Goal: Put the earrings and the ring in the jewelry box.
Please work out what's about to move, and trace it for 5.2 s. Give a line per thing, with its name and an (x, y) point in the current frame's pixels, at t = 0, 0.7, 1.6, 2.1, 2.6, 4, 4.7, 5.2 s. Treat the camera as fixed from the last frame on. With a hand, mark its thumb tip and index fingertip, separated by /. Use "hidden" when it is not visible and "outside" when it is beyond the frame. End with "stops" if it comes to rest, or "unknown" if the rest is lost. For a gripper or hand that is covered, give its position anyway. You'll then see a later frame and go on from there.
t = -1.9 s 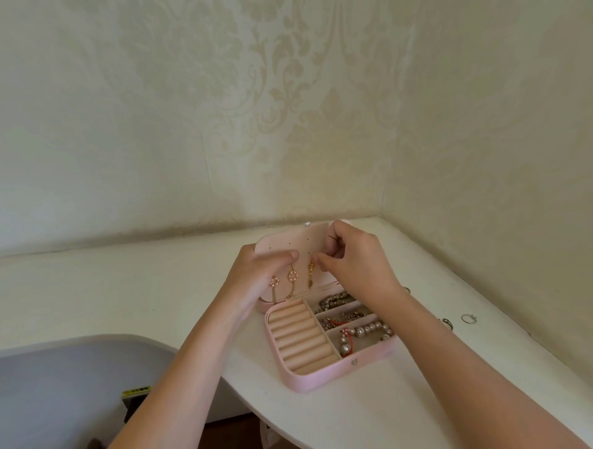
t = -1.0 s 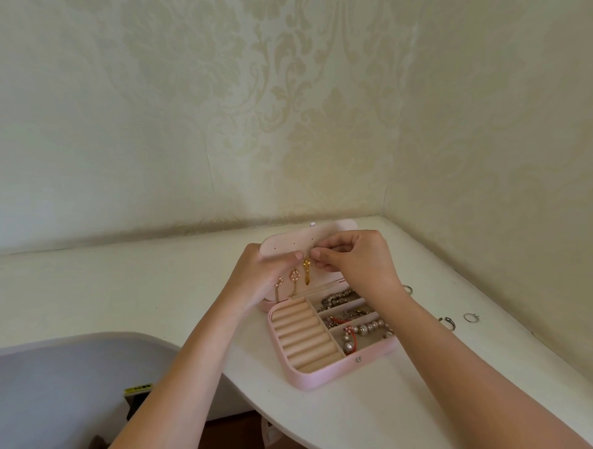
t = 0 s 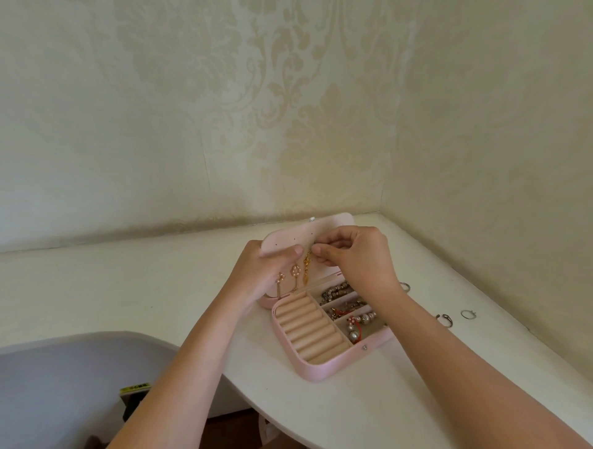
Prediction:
small silver ring: (404, 287) (404, 287) (399, 285) (389, 269) (299, 300) hidden hidden hidden
pale band ring: hidden hidden (381, 287) hidden hidden (385, 281) (303, 299) (306, 295)
left hand: (302, 248)/(300, 253) (309, 248)/(305, 251) (290, 269)/(288, 262) (280, 286)/(282, 270) (293, 292)/(286, 270) (300, 292)/(285, 268) (293, 288)/(284, 266) (292, 289)/(285, 266)
right hand: (315, 249)/(316, 245) (313, 247)/(322, 247) (401, 286)/(400, 277) (392, 268)/(395, 264) (306, 302)/(298, 296) (384, 290)/(384, 283) (303, 298)/(300, 293) (306, 299)/(299, 291)

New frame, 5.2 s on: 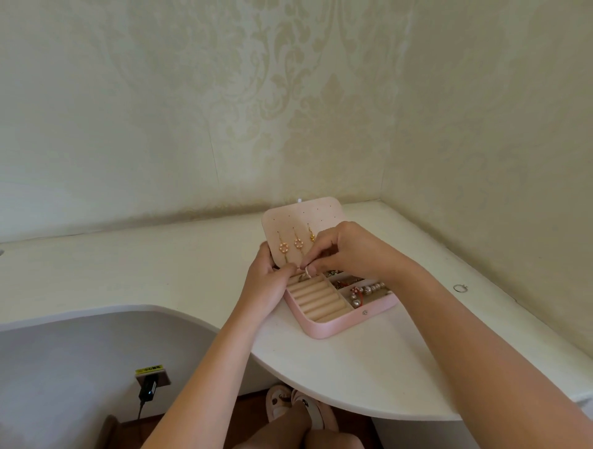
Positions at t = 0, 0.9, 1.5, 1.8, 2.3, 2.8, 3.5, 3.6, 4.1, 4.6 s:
dark open ring: (439, 292) (439, 292) (438, 295) (432, 295) (309, 285) (303, 292) (308, 289) stops
thin silver ring: (461, 288) (461, 288) (461, 288) (461, 288) (461, 288) (461, 288) (461, 288) (461, 288) (448, 291) (321, 279)
left hand: (296, 266)/(289, 246) (316, 274)/(293, 247) (310, 278)/(293, 248) (312, 280)/(293, 247) (310, 279)/(298, 246) (297, 271)/(284, 248) (279, 252)/(275, 252) (282, 248)/(275, 251) (283, 238)/(266, 246) (278, 240)/(273, 248)
right hand: (308, 272)/(302, 266) (310, 288)/(312, 283) (432, 298)/(432, 284) (430, 306)/(430, 295) (321, 289)/(315, 282) (310, 288)/(301, 289) (417, 243)/(413, 239) (451, 272)/(467, 265) (445, 296)/(444, 286) (329, 287)/(319, 278)

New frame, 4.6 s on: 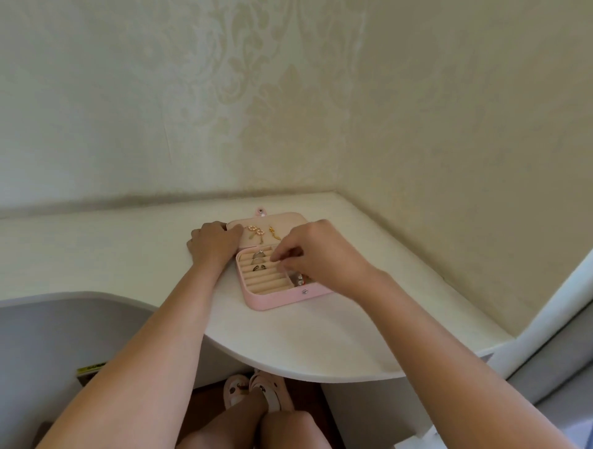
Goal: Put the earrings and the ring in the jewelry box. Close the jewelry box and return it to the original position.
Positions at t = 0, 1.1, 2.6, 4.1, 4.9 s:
pink jewelry box: (280, 266) (280, 266) (303, 273) (300, 276) (298, 196)
thin silver ring: (274, 260) (268, 288) (268, 288) hidden hidden
left hand: (235, 226)/(231, 234) (231, 225)/(233, 241) (292, 238)/(289, 223) (309, 314)/(271, 232) (299, 208)/(275, 173)
right hand: (282, 268)/(272, 260) (306, 225)/(299, 220) (329, 245)/(313, 221) (315, 300)/(291, 249) (345, 215)/(342, 217)

